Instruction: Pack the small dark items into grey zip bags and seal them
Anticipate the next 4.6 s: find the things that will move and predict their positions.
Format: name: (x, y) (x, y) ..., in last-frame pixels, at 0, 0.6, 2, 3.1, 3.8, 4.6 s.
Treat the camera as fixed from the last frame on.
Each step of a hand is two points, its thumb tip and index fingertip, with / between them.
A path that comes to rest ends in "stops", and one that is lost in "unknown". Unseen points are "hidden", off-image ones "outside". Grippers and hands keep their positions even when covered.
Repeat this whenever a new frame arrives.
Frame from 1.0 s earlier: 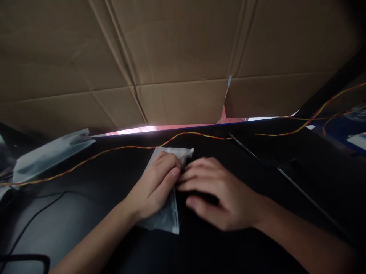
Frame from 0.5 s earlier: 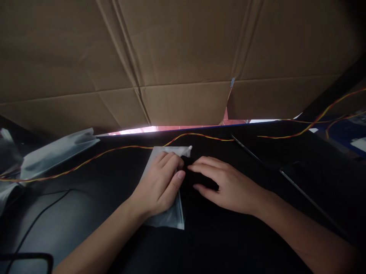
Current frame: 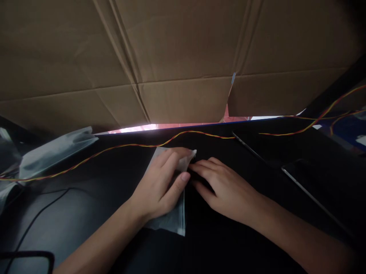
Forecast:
grey translucent zip bag: (166, 192) (161, 196) (165, 209) (167, 192) (160, 221) (162, 238)
small black fabric garment: (189, 194) (188, 195) (173, 212) (173, 194) (166, 214) (167, 232)
left hand: (188, 175)/(193, 157) (187, 174)/(193, 151) (191, 189)/(196, 157) (180, 179)/(184, 151) (182, 170)/(185, 160) (188, 174)/(192, 172)
right hand: (195, 182)/(185, 175) (199, 175)/(194, 167) (178, 205)/(168, 195) (192, 197)/(187, 173) (200, 165)/(193, 166) (187, 183)/(195, 186)

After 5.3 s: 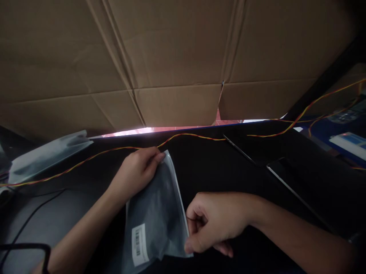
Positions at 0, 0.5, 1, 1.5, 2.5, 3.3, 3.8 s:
grey translucent zip bag: (156, 213) (139, 229) (102, 209) (67, 209) (67, 209) (74, 219) hidden
small black fabric garment: (159, 212) (143, 229) hidden hidden hidden hidden hidden
left hand: (165, 156)/(157, 168) (169, 200)/(163, 202) (132, 220)/(139, 183) (167, 191)/(170, 190) (186, 202)/(187, 160) (137, 159)/(136, 151) unknown
right hand: (184, 258)/(199, 240) (186, 195)/(210, 190) (188, 189)/(209, 189) (190, 183)/(206, 188) (183, 190)/(185, 157) stops

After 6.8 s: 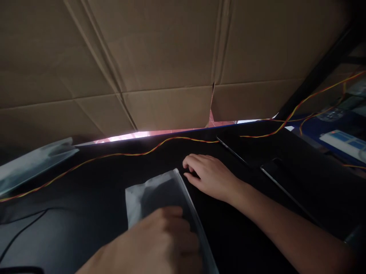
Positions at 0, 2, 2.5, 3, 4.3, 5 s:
grey translucent zip bag: (163, 209) hidden (22, 219) stops
small black fabric garment: (166, 202) (182, 176) (183, 178) (165, 188) (171, 210) (170, 213)
right hand: (188, 174)/(186, 173) (188, 180)/(180, 164) (208, 144)/(205, 135) (200, 158)/(199, 161) (196, 158)/(189, 151) (192, 252)/(192, 250)

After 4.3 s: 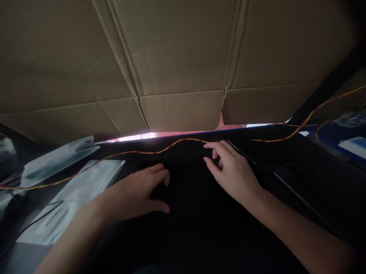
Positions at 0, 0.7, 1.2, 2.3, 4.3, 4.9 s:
small black fabric garment: (186, 205) (184, 208) (183, 208) (183, 207) (183, 197) (185, 197)
left hand: (168, 208)/(165, 191) (169, 200)/(159, 199) (167, 194)/(159, 191) (161, 171)/(158, 174) unknown
right hand: (209, 158)/(202, 151) (208, 245)/(208, 244) (202, 179)/(196, 175) (204, 175)/(195, 169) (232, 203)/(232, 206) (216, 195)/(217, 187)

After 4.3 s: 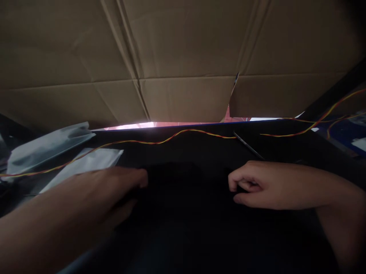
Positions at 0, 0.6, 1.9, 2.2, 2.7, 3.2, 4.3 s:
small black fabric garment: (186, 192) (188, 192) (201, 196) (199, 197) (201, 196) (204, 196) (192, 198)
right hand: (241, 201)/(241, 203) (223, 191)/(224, 183) (237, 179)/(227, 174) (201, 168)/(192, 167) (237, 173)/(234, 168) (234, 180)/(233, 174) (232, 174)/(234, 171)

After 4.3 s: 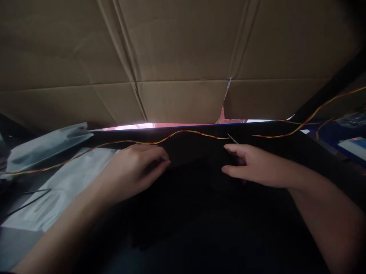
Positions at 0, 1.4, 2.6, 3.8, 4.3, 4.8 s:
grey translucent zip bag: (63, 188) (98, 199) (153, 186) (156, 189) (167, 192) (158, 216)
small black fabric garment: (183, 194) (186, 207) (192, 206) (184, 192) (181, 199) hidden
left hand: (166, 163)/(167, 165) (145, 164)/(128, 177) (142, 153)/(122, 176) (176, 158)/(156, 180) (186, 164)/(182, 177) (173, 243)/(199, 170)
right hand: (221, 171)/(224, 169) (180, 194)/(189, 199) (190, 174)/(182, 175) (178, 219)/(169, 198) (174, 217)/(168, 194) unknown

